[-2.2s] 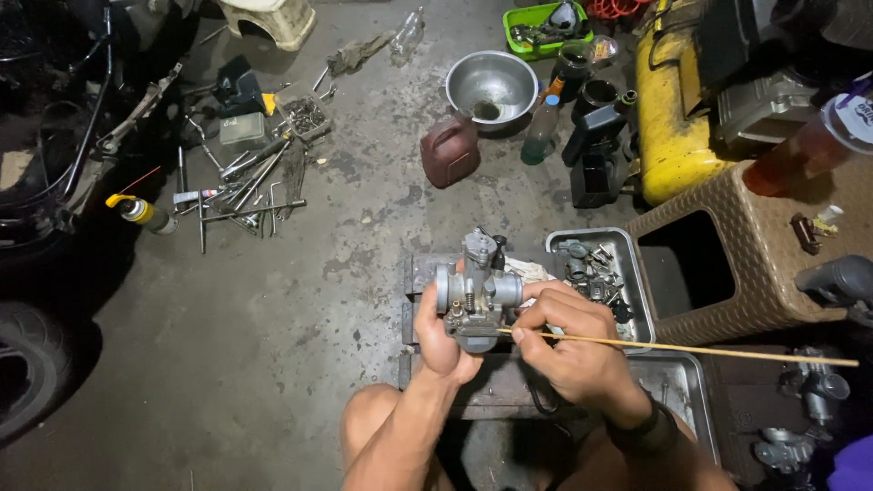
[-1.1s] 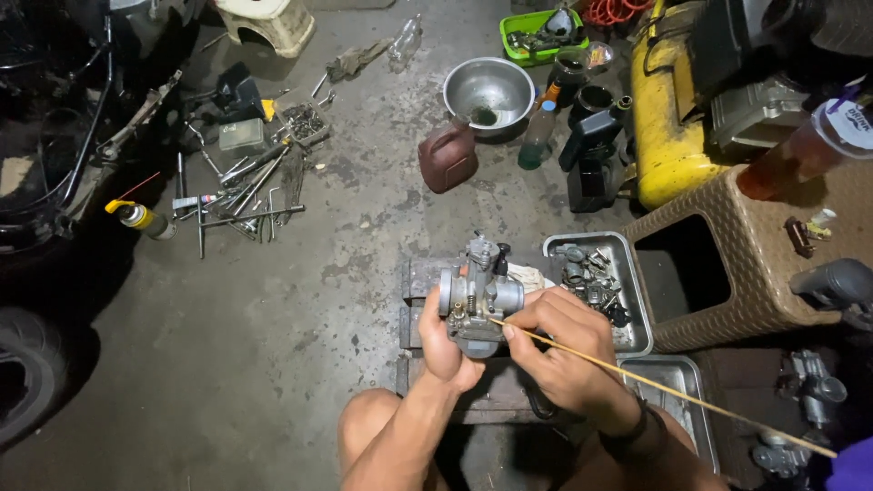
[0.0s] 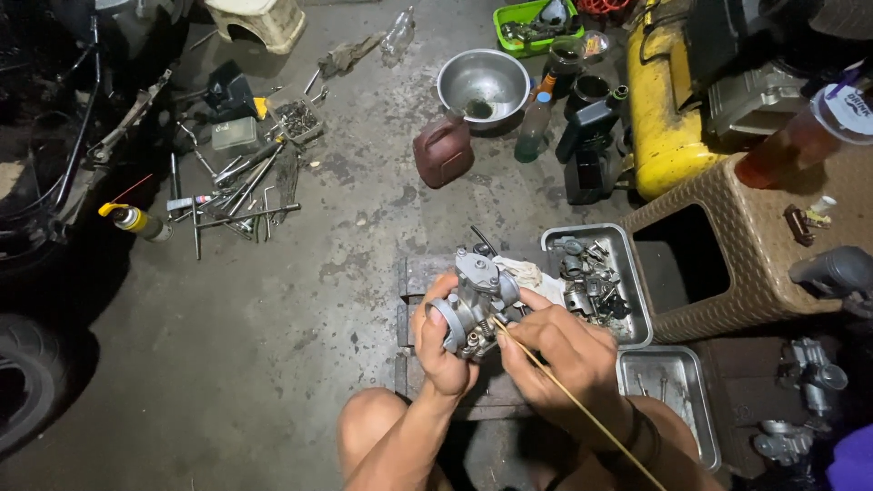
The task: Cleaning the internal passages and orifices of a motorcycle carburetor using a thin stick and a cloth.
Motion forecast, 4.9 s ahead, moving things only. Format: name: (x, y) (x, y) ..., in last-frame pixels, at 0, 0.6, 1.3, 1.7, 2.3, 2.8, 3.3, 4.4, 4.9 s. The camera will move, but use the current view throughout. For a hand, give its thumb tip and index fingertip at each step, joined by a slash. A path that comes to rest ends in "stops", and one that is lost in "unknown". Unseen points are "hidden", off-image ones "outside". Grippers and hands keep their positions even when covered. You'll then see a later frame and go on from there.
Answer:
long thin wooden stick: (582, 409) (567, 398) (575, 405) (576, 408) (673, 389) (673, 409) (599, 410) (699, 349) (677, 402)
left hand: (435, 312)/(458, 281) (429, 298)/(447, 269) (439, 303)/(460, 276) (442, 302)/(462, 276) (444, 293)/(468, 274) (444, 298)/(470, 279) (437, 302)/(461, 277) (437, 293)/(465, 280) (433, 293)/(467, 276)
right hand: (501, 329)/(516, 342) (514, 331)/(513, 337) (520, 333)/(516, 345) (521, 331)/(516, 341) (517, 327)/(518, 324) (517, 331)/(518, 330) (510, 334)/(514, 329) (534, 324)/(524, 325) (512, 335)/(510, 331)

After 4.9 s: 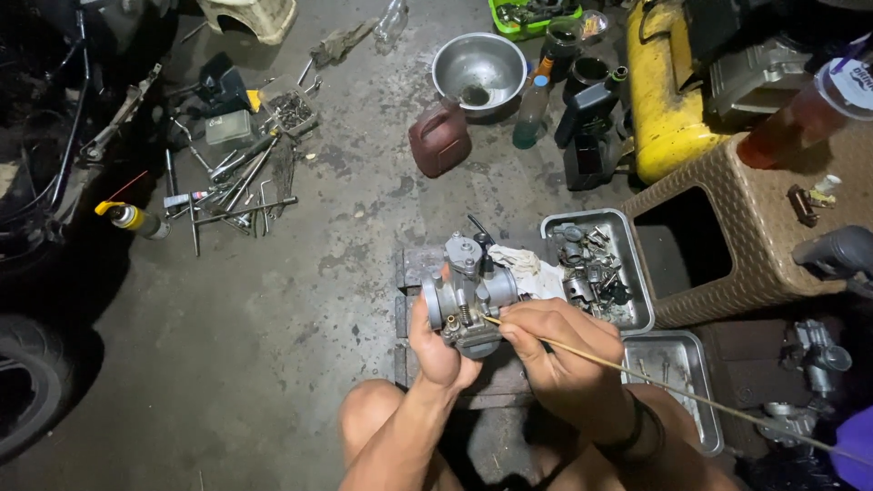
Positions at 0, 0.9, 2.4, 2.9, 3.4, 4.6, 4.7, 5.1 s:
long thin wooden stick: (675, 390) (580, 419) (656, 415) (672, 372) (674, 389) (686, 365) (687, 361) (685, 406)
left hand: (428, 284)/(463, 266) (415, 296)/(448, 271) (427, 297)/(464, 278) (426, 295)/(461, 274) (428, 295)/(460, 278) (427, 297)/(467, 286) stops
right hand: (507, 325)/(506, 321) (491, 343)/(495, 336) (501, 335)/(497, 326) (508, 325)/(505, 327) (511, 327)/(508, 328) (513, 323)/(512, 330) (514, 326)/(511, 330) (503, 328)/(503, 329)

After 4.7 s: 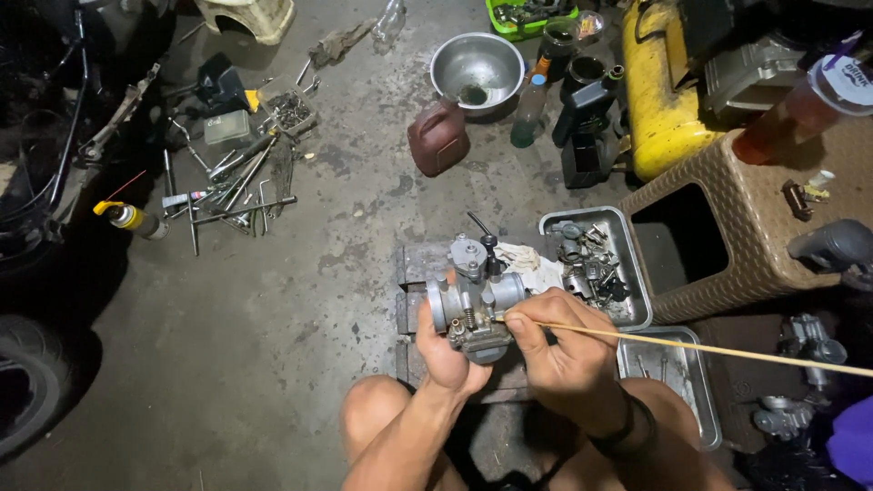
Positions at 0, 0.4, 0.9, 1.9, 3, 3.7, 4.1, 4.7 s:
silver carburetor: (475, 299) (474, 296) (472, 294) (472, 288) (473, 286) (474, 289) (476, 290) (467, 273)
long thin wooden stick: (686, 345) (685, 388) (685, 362) (560, 399) (563, 397) (583, 393) (589, 389) (665, 348)
left hand: (431, 288)/(472, 283) (434, 286)/(467, 281) (431, 285)/(463, 279) (435, 281)/(464, 260) (432, 277)/(454, 268) (431, 276)/(465, 261) (434, 275)/(463, 259) (442, 287)/(479, 265)
right hand: (516, 314)/(513, 319) (506, 316)/(506, 318) (513, 315)/(509, 317) (490, 315)/(491, 305) (497, 313)/(499, 305) (495, 316)/(500, 305) (499, 317)/(501, 309) (557, 256)/(554, 253)

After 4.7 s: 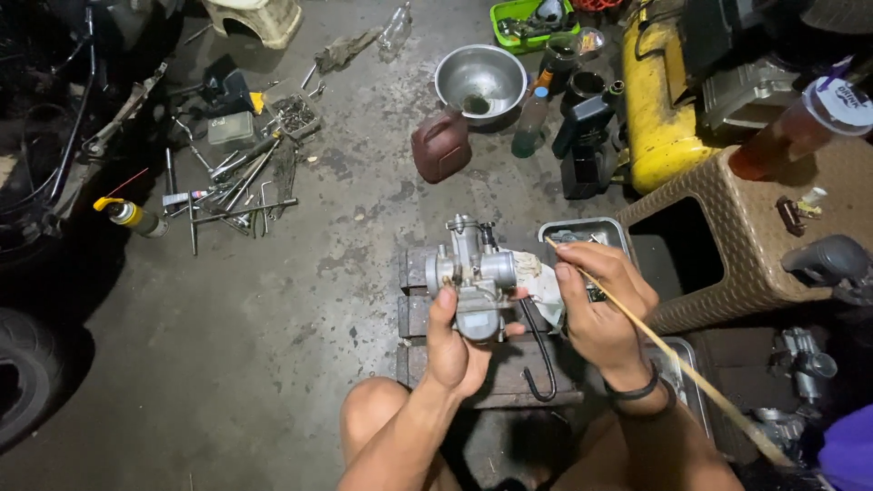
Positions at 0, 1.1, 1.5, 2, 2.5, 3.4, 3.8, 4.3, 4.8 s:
silver carburetor: (472, 276) (463, 279) (464, 281) (460, 286) stops
long thin wooden stick: (668, 351) (693, 254) (656, 395) (644, 392) (649, 360) (616, 396) (623, 394) (630, 388) (658, 343)
left hand: (447, 288)/(484, 268) (430, 273)/(448, 261) (437, 284)/(444, 262) (430, 292)/(440, 273) (427, 292)/(441, 276) (427, 296)/(437, 278) (422, 289)/(439, 278) (426, 291)/(441, 279) (427, 292)/(444, 272)
right hand: (563, 259)/(561, 256) (556, 257)/(557, 254) (505, 324)/(514, 326) (492, 319)/(498, 321) (510, 314)/(512, 316) (500, 323)/(504, 325) (496, 320)/(499, 321) (495, 320)/(498, 317) (507, 316)/(507, 311)

